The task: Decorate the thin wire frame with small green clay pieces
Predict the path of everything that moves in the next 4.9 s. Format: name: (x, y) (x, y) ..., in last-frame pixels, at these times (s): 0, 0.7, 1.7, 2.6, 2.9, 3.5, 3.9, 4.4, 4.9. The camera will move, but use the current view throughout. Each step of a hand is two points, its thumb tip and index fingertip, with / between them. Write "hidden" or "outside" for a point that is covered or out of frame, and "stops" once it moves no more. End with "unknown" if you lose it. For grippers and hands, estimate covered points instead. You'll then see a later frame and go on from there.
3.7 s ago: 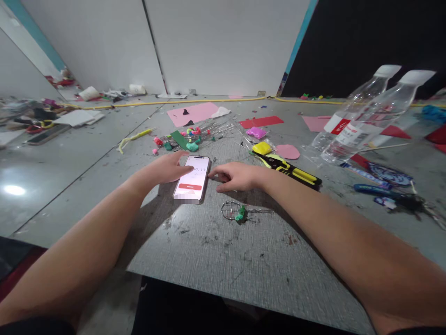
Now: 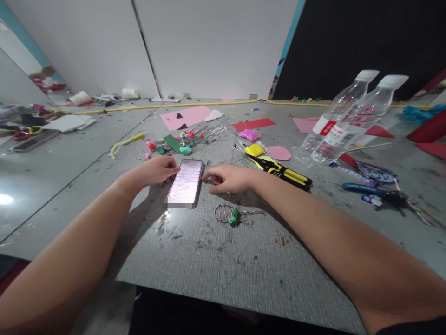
left hand: (182, 170)/(174, 175) (182, 185)/(172, 179) (173, 205)/(170, 186) (173, 204)/(170, 187) (175, 195)/(168, 184) (173, 201)/(169, 185) (175, 204)/(172, 187) (175, 203)/(171, 186) (180, 185)/(171, 181)

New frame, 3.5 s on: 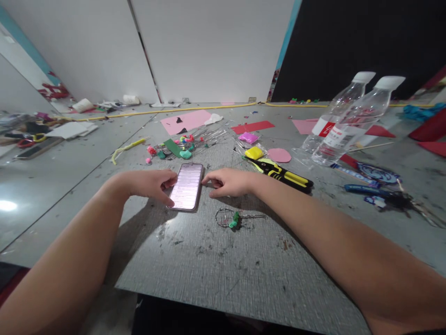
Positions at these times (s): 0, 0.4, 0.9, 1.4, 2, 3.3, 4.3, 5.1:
left hand: (173, 206)/(169, 190) (176, 209)/(172, 191) (176, 208)/(171, 190) (180, 189)/(171, 185) (186, 190)/(173, 182) (184, 169)/(188, 172) (174, 172)/(179, 172) (186, 179)/(178, 176)

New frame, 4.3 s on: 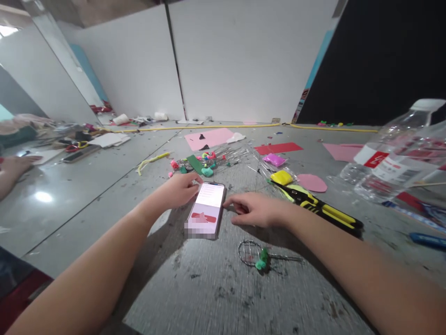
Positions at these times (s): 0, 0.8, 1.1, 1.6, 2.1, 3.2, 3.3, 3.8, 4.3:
left hand: (197, 187)/(201, 188) (208, 196)/(199, 191) (200, 189)/(195, 197) (199, 188)/(201, 187) (194, 193)/(201, 193) (195, 192)/(194, 187) (196, 193)/(196, 190) (192, 185)/(199, 187) (197, 191)/(208, 189)

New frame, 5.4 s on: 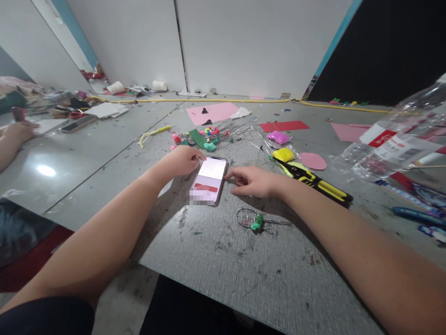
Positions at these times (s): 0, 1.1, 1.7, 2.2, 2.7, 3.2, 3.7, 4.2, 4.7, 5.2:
smartphone with lit screen: (209, 181) (209, 181) (210, 179) (211, 181) (210, 181) (216, 173) (218, 167) stops
left hand: (193, 162)/(204, 161) (204, 162)/(205, 164) (209, 152)/(207, 158) (213, 157)/(209, 159) (211, 150)/(216, 158) (205, 144)/(205, 147) (208, 140)/(207, 146) (212, 158)/(214, 146) (211, 151)/(212, 147) (214, 150)/(215, 146)
right hand: (231, 192)/(225, 184) (229, 189)/(222, 179) (227, 185)/(225, 180) (224, 180)/(231, 182) (222, 179)/(231, 182) (229, 181)/(229, 182) (234, 183)/(231, 180) (235, 186)/(232, 181) stops

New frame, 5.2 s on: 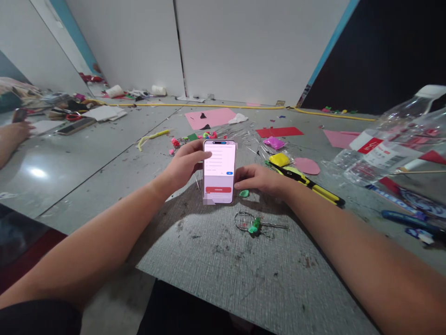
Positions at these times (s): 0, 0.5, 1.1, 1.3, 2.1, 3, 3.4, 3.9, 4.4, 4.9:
smartphone with lit screen: (219, 172) (219, 172) (219, 171) (219, 172) (219, 172) (218, 171) (219, 172) (219, 171) (218, 172) (220, 190)
left hand: (213, 155)/(214, 150) (211, 154)/(212, 150) (210, 157)/(213, 149) (204, 168)/(214, 149) (211, 162)/(211, 149) (213, 164)/(213, 147) (210, 163)/(213, 147) (211, 162)/(212, 149) (212, 159)/(214, 150) (219, 168)/(217, 168)
right hand: (234, 191)/(230, 185) (234, 190)/(230, 186) (233, 190)/(230, 186) (233, 191)/(230, 186) (233, 191)/(229, 186) (232, 186)/(231, 184) (226, 176)/(227, 183) (226, 176)/(228, 184) (229, 181)/(229, 186) (247, 200)/(244, 195)

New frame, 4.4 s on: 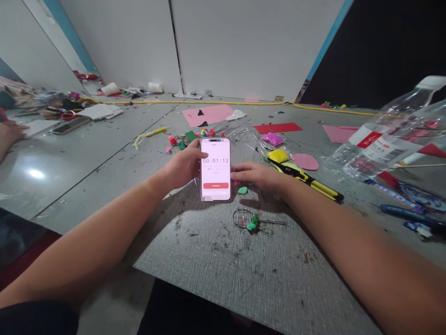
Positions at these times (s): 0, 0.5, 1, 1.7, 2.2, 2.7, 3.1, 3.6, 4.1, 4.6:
smartphone with lit screen: (215, 169) (219, 188) (217, 187) (226, 182) stops
small green clay piece: (242, 190) (243, 189) (263, 190) (298, 192) (293, 197) (289, 200) (290, 203) (289, 203) (289, 202) hidden
left hand: (209, 156)/(211, 147) (217, 165)/(215, 166) (212, 159)/(209, 165) (222, 168)/(224, 161) (237, 159)/(234, 159) (197, 167)/(191, 165) (197, 170)/(199, 169) (196, 156)/(193, 163) (195, 157)/(194, 161) (268, 168)/(262, 169)
right hand: (227, 179)/(227, 183) (245, 197)/(242, 193) (252, 174)/(246, 177) (298, 191)/(293, 193) (295, 198)/(300, 209) (293, 201)/(286, 200) (292, 201)/(288, 201) (292, 201)/(288, 201) (292, 201)/(288, 201) (304, 200)/(297, 211)

